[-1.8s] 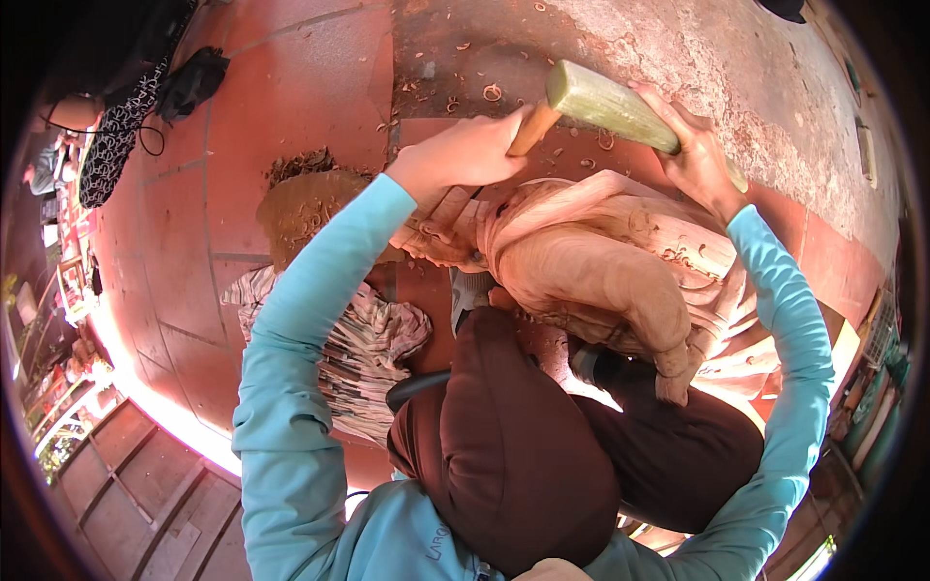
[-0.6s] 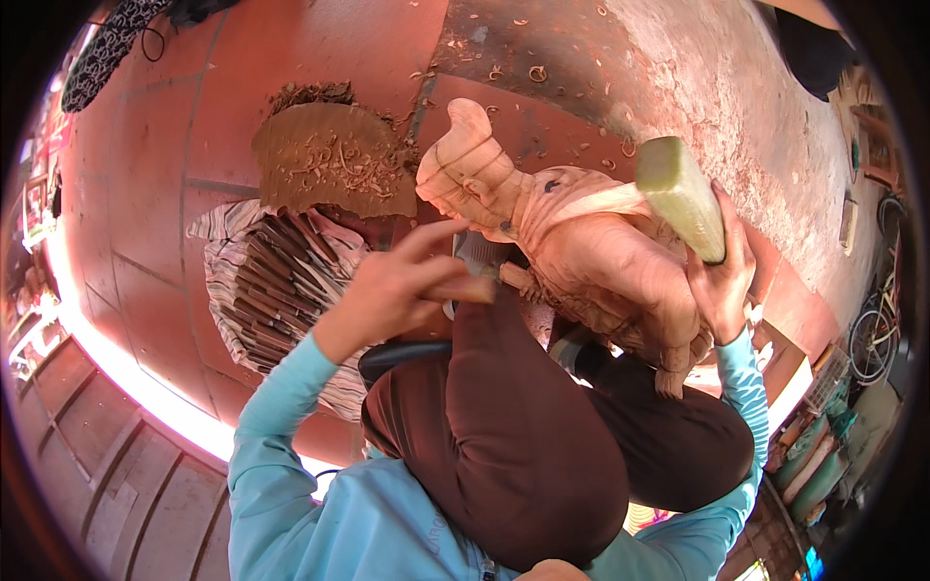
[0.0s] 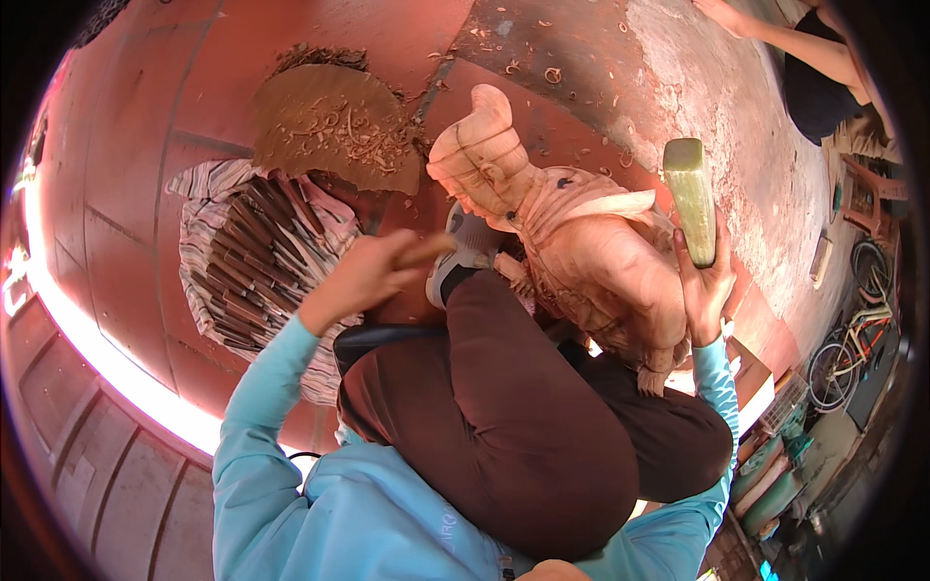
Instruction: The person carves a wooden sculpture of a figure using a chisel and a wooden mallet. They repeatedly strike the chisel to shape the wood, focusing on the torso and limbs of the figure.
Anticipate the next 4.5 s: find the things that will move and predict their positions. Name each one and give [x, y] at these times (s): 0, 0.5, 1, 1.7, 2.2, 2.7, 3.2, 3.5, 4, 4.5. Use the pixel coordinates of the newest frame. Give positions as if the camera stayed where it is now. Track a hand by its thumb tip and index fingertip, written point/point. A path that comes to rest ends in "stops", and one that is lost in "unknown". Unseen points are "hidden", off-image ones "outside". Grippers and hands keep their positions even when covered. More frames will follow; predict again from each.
green wooden club mallet: [696, 221] [697, 205] hidden hidden hidden [688, 202] [756, 187] [761, 190] [790, 186] [743, 170]
chisel with light brown handle: [411, 256] [246, 314] [242, 296] [254, 283] stops
chisel with dark brown handle: hidden hidden hidden [246, 295] [247, 300] [315, 114] [662, 126] [666, 130] [666, 128] [652, 117]
left hand: [421, 273]/[412, 254] [263, 314]/[252, 309] [265, 289]/[250, 286] [266, 306]/[258, 303] [260, 301]/[253, 303] [350, 103]/[346, 87] [696, 143]/[668, 135] [711, 149]/[676, 149] [700, 145]/[677, 141] [686, 133]/[672, 130]

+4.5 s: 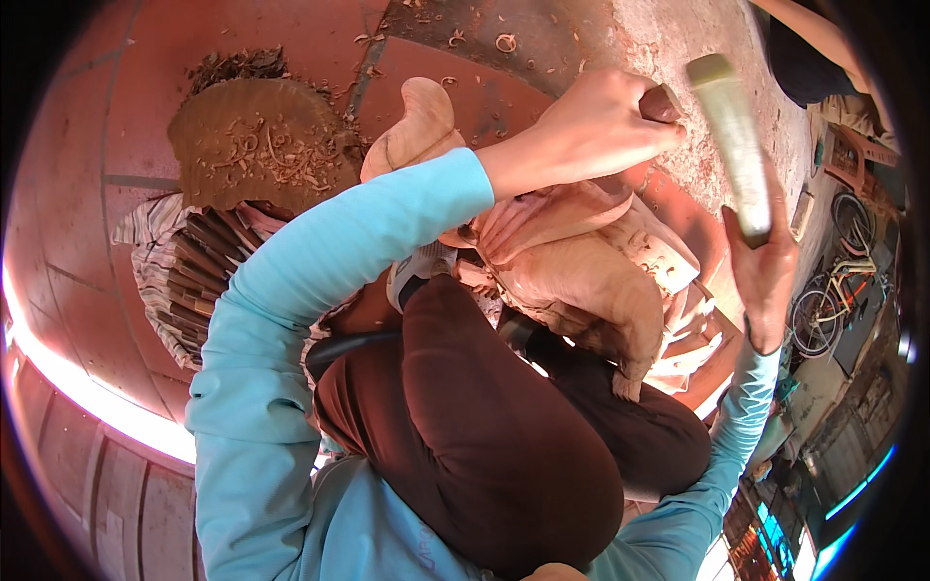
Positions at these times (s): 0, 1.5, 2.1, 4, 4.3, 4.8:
green wooden club mallet: [743, 174] [764, 134] [758, 164] [718, 105] [716, 112] [737, 115]
chisel with dark brown handle: [639, 116] [599, 99] [633, 102] [572, 91] [518, 80] [584, 97]
left hand: [681, 139]/[661, 127] [664, 112]/[643, 110] [671, 117]/[651, 115] [633, 82]/[607, 85] [588, 48]/[541, 60] [645, 86]/[617, 90]
right hand: [732, 205]/[768, 155] [733, 172]/[764, 112] [729, 198]/[760, 152] [719, 138]/[732, 79] [716, 155]/[727, 84] [715, 144]/[732, 94]

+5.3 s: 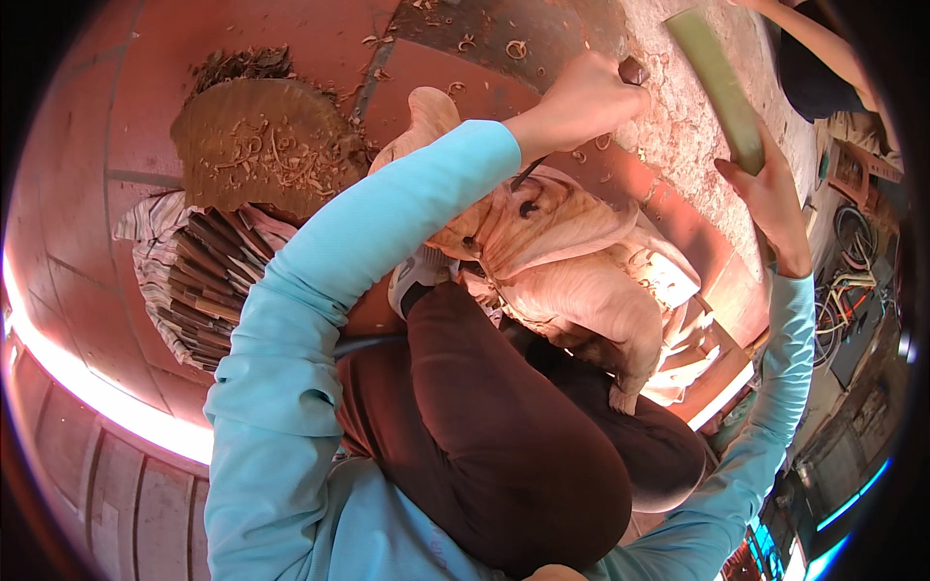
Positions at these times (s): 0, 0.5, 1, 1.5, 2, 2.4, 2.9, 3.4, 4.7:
green wooden club mallet: [737, 128] [706, 118] [730, 106] [714, 115] [723, 126] [692, 130] [724, 122] [684, 117] [706, 100]
chisel with dark brown handle: [589, 109] [575, 103] [564, 103] [567, 98] [571, 108] [572, 118] [570, 118] [549, 106] [555, 110]
left hand: [643, 99]/[621, 99] [633, 88]/[614, 92] [621, 85]/[602, 84] [621, 74]/[604, 79] [625, 92]/[609, 96] [631, 101]/[611, 105] [628, 101]/[607, 107] [604, 80]/[593, 77] [601, 88]/[586, 90]
right hand: [723, 150]/[736, 89] [711, 161]/[703, 96] [710, 138]/[709, 73] [686, 137]/[696, 82] [693, 142]/[698, 101] [692, 161]/[688, 103] [698, 141]/[702, 92] [681, 151]/[674, 87] [681, 121]/[680, 71]

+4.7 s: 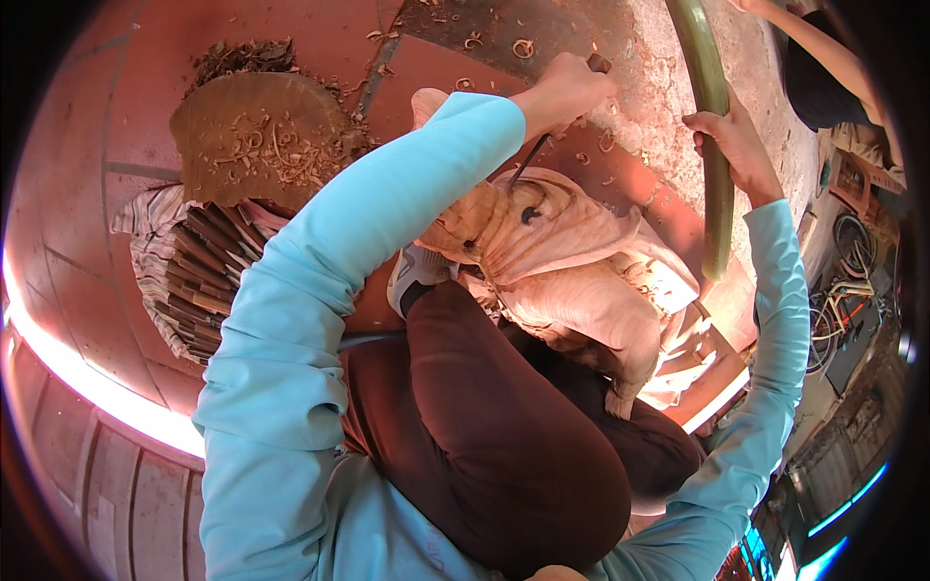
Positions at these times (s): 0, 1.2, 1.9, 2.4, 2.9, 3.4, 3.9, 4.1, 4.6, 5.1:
green wooden club mallet: [712, 109] [737, 131] [733, 147] [754, 268] [803, 298] [785, 261] [812, 284] [728, 245] [822, 309] [714, 229]
chisel with dark brown handle: [561, 113] [612, 114] [616, 125] [659, 166] [644, 190] [650, 195] [649, 200] [624, 179] [614, 172] [576, 153]
left hand: [608, 93]/[593, 95] [659, 113]/[634, 113] [654, 140]/[620, 139] [703, 198]/[666, 187] [692, 219]/[661, 196] [688, 230]/[667, 198] [682, 228]/[671, 201] [675, 208]/[658, 189] [662, 197]/[643, 187] [639, 167]/[607, 172]
right hand: [687, 130]/[688, 79] [703, 150]/[714, 99] [728, 194]/[755, 126] [709, 301]/[757, 257] [742, 306]/[772, 292] [730, 288]/[777, 263] [743, 287]/[786, 269] [726, 282]/[777, 243] [759, 281]/[794, 265] [717, 281]/[762, 219]

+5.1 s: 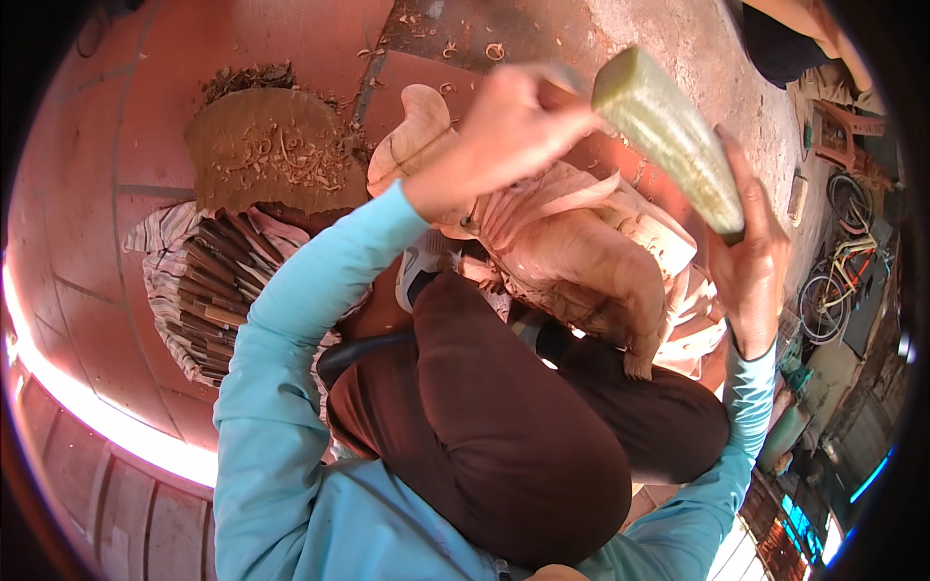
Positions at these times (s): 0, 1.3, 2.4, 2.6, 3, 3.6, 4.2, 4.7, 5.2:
green wooden club mallet: [686, 157] [746, 202] [827, 288] [835, 287] [832, 292] [806, 331] [753, 404] [724, 355] [713, 371]
chisel with dark brown handle: [545, 105] [584, 273] [581, 206] [577, 203] [571, 200] [566, 279] [542, 276] [544, 276] [525, 271]
left hand: [600, 104]/[575, 117] [643, 289]/[612, 280] [623, 188]/[585, 202] [621, 183]/[578, 199] [612, 181]/[568, 198] [595, 308]/[592, 286] [588, 282]/[548, 281] [586, 297]/[566, 285] [562, 285]/[548, 279]
right hand: [704, 209]/[725, 133] [711, 241]/[751, 192] [762, 260]/[772, 243] [764, 265]/[777, 247] [751, 250]/[763, 233] [744, 268]/[754, 279] [744, 299]/[762, 296] [750, 286]/[772, 278] [731, 283]/[753, 283]

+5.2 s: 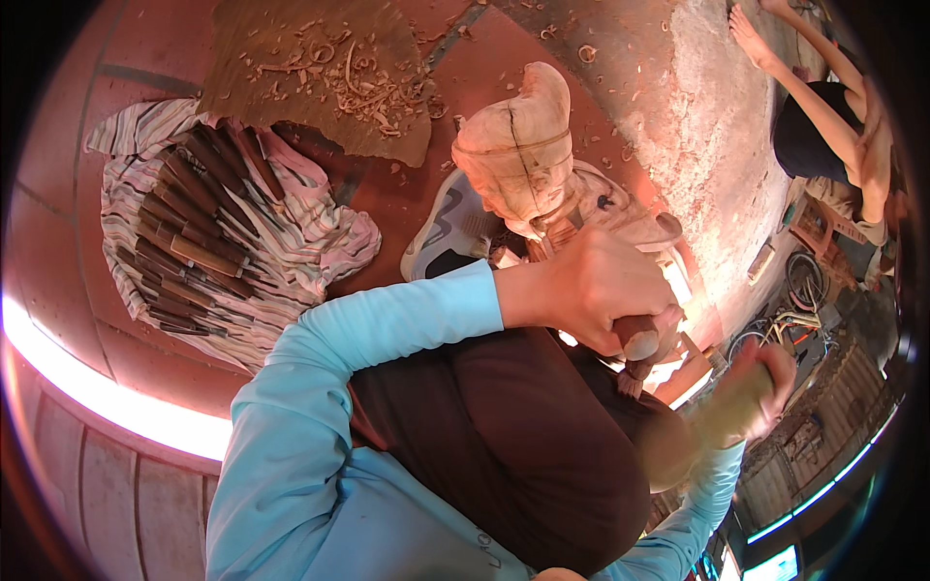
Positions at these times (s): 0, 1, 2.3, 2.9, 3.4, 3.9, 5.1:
green wooden club mallet: [719, 414] [690, 421] [667, 405] [663, 457] [673, 399] [693, 447] [743, 258]
chisel with dark brown handle: [618, 305] [594, 345] [535, 347] [547, 331] [534, 324] [576, 328] hidden
left hand: [647, 327]/[642, 320] [637, 345]/[592, 338] [586, 334]/[543, 339] [588, 328]/[570, 334] [574, 323]/[560, 327] [616, 312]/[596, 321] [699, 190]/[676, 199]
right hand: [745, 353]/[766, 361] [728, 378]/[748, 388] [703, 369]/[694, 392] [686, 391]/[653, 462] [685, 370]/[653, 421] [687, 398]/[707, 424] [752, 287]/[790, 244]

